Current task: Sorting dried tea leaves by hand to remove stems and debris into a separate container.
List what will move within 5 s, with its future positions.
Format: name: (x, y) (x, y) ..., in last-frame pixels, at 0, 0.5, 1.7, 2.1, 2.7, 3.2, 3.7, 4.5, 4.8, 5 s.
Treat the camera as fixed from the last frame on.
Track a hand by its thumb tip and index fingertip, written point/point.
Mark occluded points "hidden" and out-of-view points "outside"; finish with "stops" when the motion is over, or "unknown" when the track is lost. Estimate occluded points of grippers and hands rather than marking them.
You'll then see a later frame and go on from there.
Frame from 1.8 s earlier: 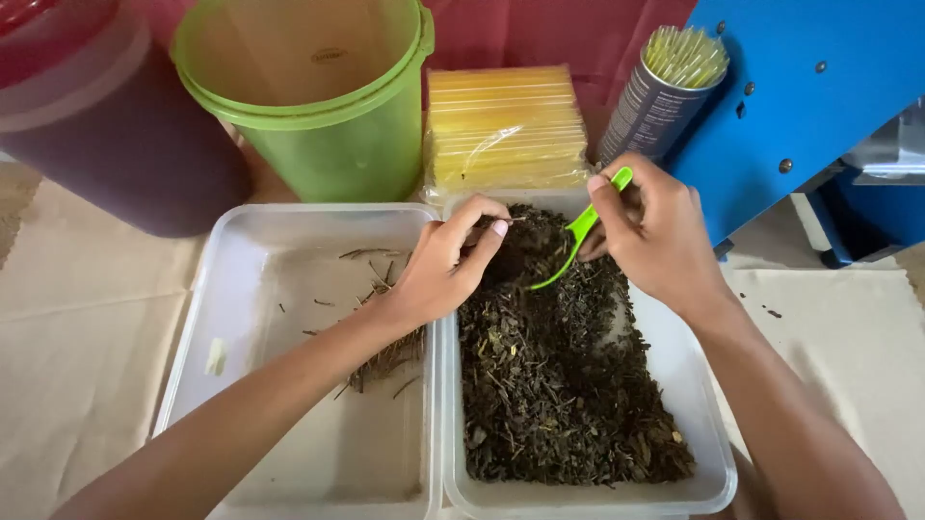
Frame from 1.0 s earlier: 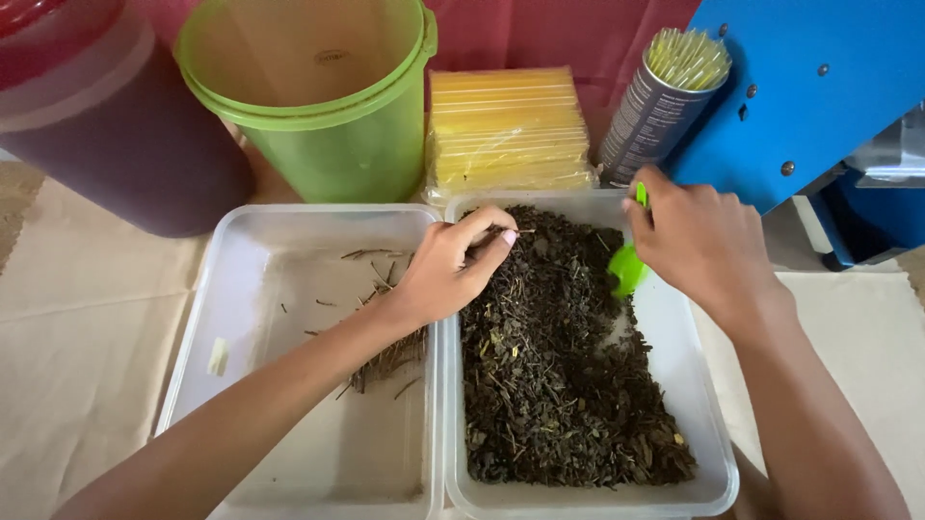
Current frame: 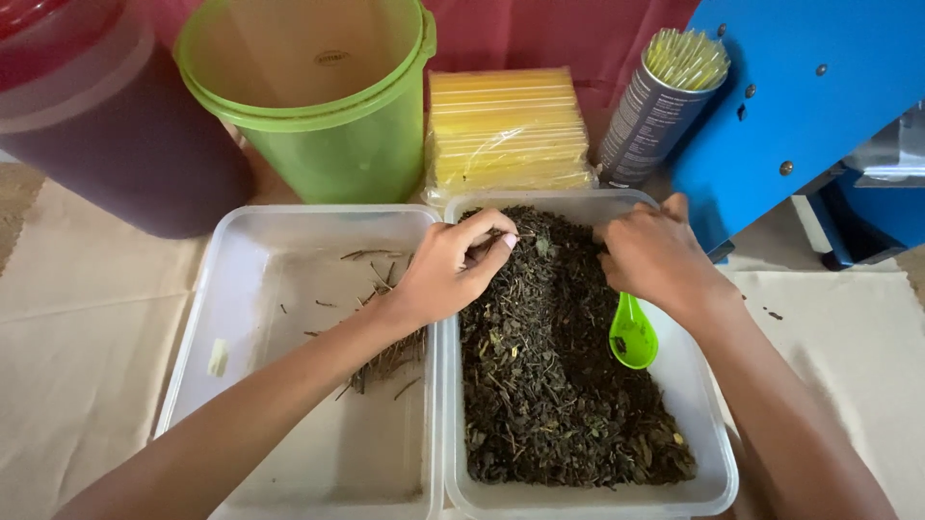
small bunch of tea stems: (522, 235) (523, 237) (531, 243) (538, 251) (539, 261) (534, 258) (537, 255) (426, 297) (398, 304) (424, 287)
left hand: (507, 243)/(518, 249) (508, 243)/(519, 249) (516, 254)/(528, 249) (527, 262)/(533, 256) (526, 265)/(540, 258) (523, 265)/(541, 261) (530, 258)/(540, 250) (425, 303)/(425, 299) (404, 297)/(406, 297) (426, 282)/(425, 292)
right hand: (611, 265)/(626, 267) (597, 241)/(592, 234) (577, 264)/(570, 260) (552, 255)/(546, 243) (552, 268)/(555, 261) (543, 261)/(549, 261) (551, 260)/(547, 255) (425, 303)/(423, 298) (395, 317)/(392, 306) (423, 299)/(428, 288)

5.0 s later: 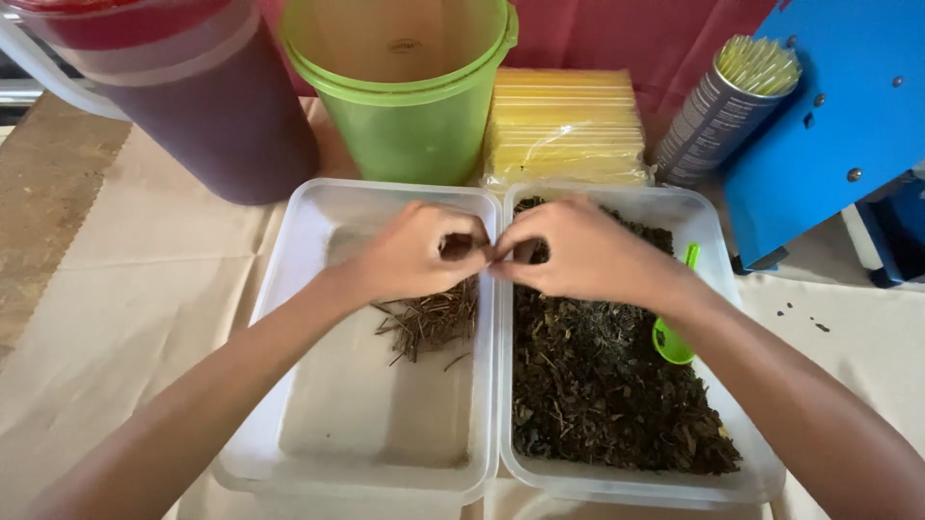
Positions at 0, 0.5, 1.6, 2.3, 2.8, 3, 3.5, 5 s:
green plastic spoon: (675, 326) (675, 326) (641, 224) (668, 414) (606, 439) (587, 420) (607, 345) (667, 417)
left hand: (491, 255)/(487, 265) (548, 273)/(561, 252) (586, 218)/(583, 217) (582, 222)/(585, 225) (585, 224)/(587, 228) (582, 223)/(587, 227) (560, 188)/(572, 210) (562, 195)/(568, 227)
right hand: (489, 269)/(490, 262) (675, 299)/(694, 241) (619, 221)/(608, 211) (677, 428)/(646, 426) (624, 456)/(640, 447) (607, 433)/(589, 435) (613, 367)/(599, 371) (671, 422)/(704, 427)

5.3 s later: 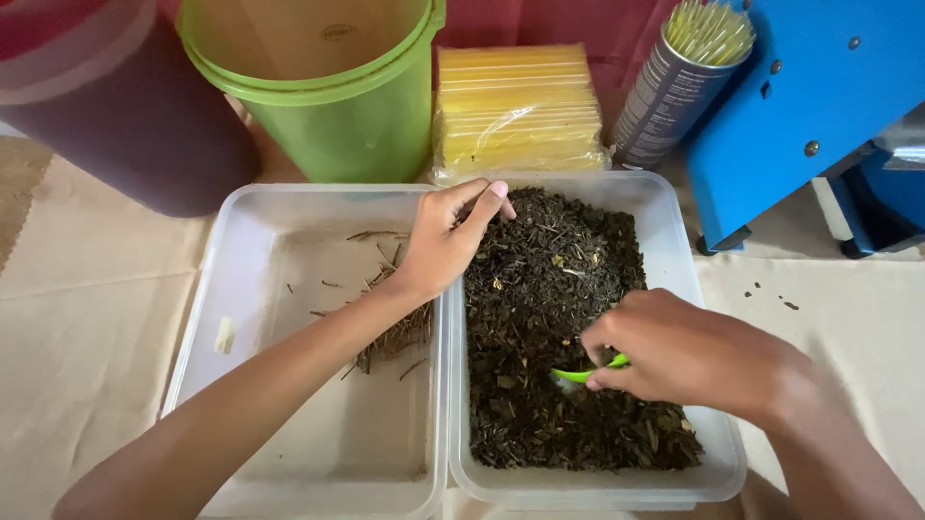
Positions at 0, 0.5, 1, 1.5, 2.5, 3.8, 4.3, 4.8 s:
green plastic spoon: (585, 376) (550, 333) (564, 298) (596, 357) (520, 314) (575, 257) (538, 303) (637, 251)
right hand: (587, 393)/(623, 385) (568, 353)/(554, 339) (567, 312)/(603, 321) (611, 384)/(644, 408) (554, 338)/(527, 296) (584, 265)/(610, 292) (547, 310)/(562, 334) (665, 262)/(669, 256)

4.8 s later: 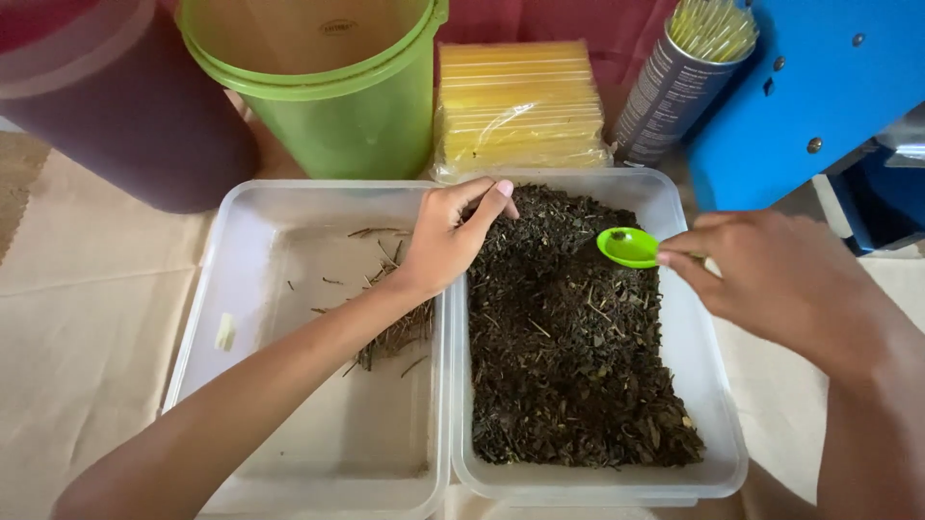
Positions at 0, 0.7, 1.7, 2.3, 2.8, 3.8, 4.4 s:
green plastic spoon: (640, 250) (658, 219) (638, 205) (638, 205) (638, 205) (638, 205) (635, 219)
thin pale tea stem: (539, 326) (539, 326) (539, 326) (556, 248) (552, 237) (547, 226) (550, 224)
left hand: (508, 187)/(518, 220) (509, 187)/(519, 218) (508, 187)/(519, 216) (546, 245)/(552, 221) (543, 241)/(552, 234) (536, 234)/(546, 225) (536, 229)/(546, 219)
right hand: (668, 261)/(672, 255) (684, 214)/(682, 205) (542, 344)/(538, 324) (571, 261)/(563, 252) (582, 284)/(588, 261) (644, 238)/(615, 226) (654, 211)/(662, 200)

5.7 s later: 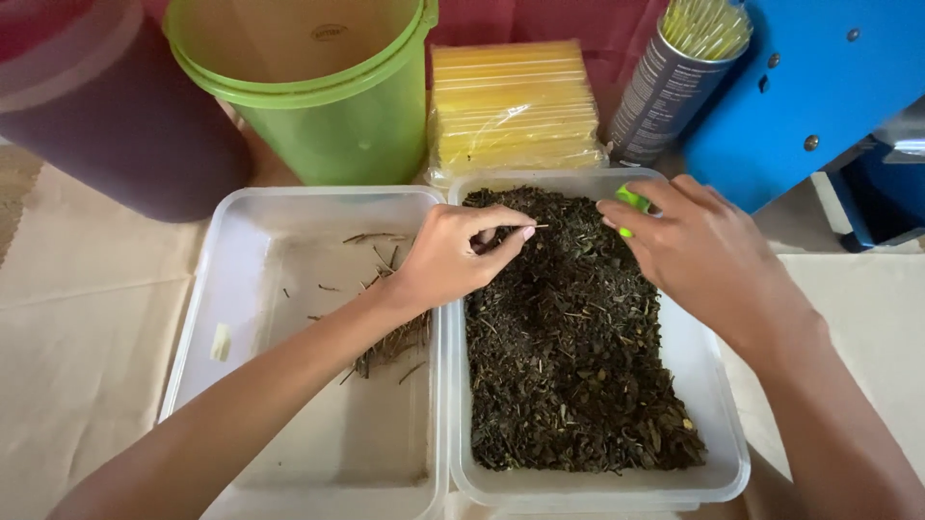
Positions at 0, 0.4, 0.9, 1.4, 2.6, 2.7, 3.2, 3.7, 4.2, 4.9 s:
green plastic spoon: (629, 205) (617, 204) (630, 204) (613, 201) (656, 283) (661, 294) (628, 271) (633, 328) (666, 409) (575, 293)
left hand: (527, 233)/(537, 224) (527, 232)/(539, 227) (528, 230)/(535, 226) (520, 220)/(531, 212) stops
right hand: (634, 232)/(606, 208) (622, 235)/(596, 197) (643, 185)/(633, 167) (622, 198)/(608, 176) (636, 243)/(624, 229) (640, 251)/(630, 260) (613, 221)/(603, 219) (620, 255)/(622, 284) (598, 388)/(630, 382) (576, 227)/(577, 255)

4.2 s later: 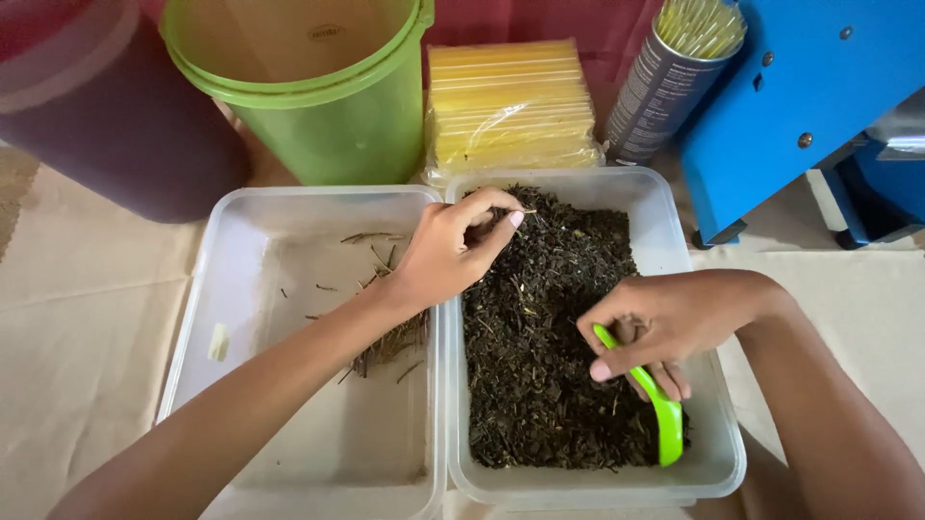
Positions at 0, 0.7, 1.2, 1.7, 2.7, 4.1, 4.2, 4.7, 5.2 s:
green plastic spoon: (661, 404) (569, 290) (611, 339) (564, 409) (610, 225) (634, 266) stops
right hand: (594, 384)/(625, 378) (572, 225)/(572, 253) (586, 274)/(597, 294) (552, 377)/(558, 395) (627, 172)/(632, 162) (619, 237)/(599, 194) (603, 234)/(584, 196) (568, 260)/(550, 249) (525, 322)/(489, 297)

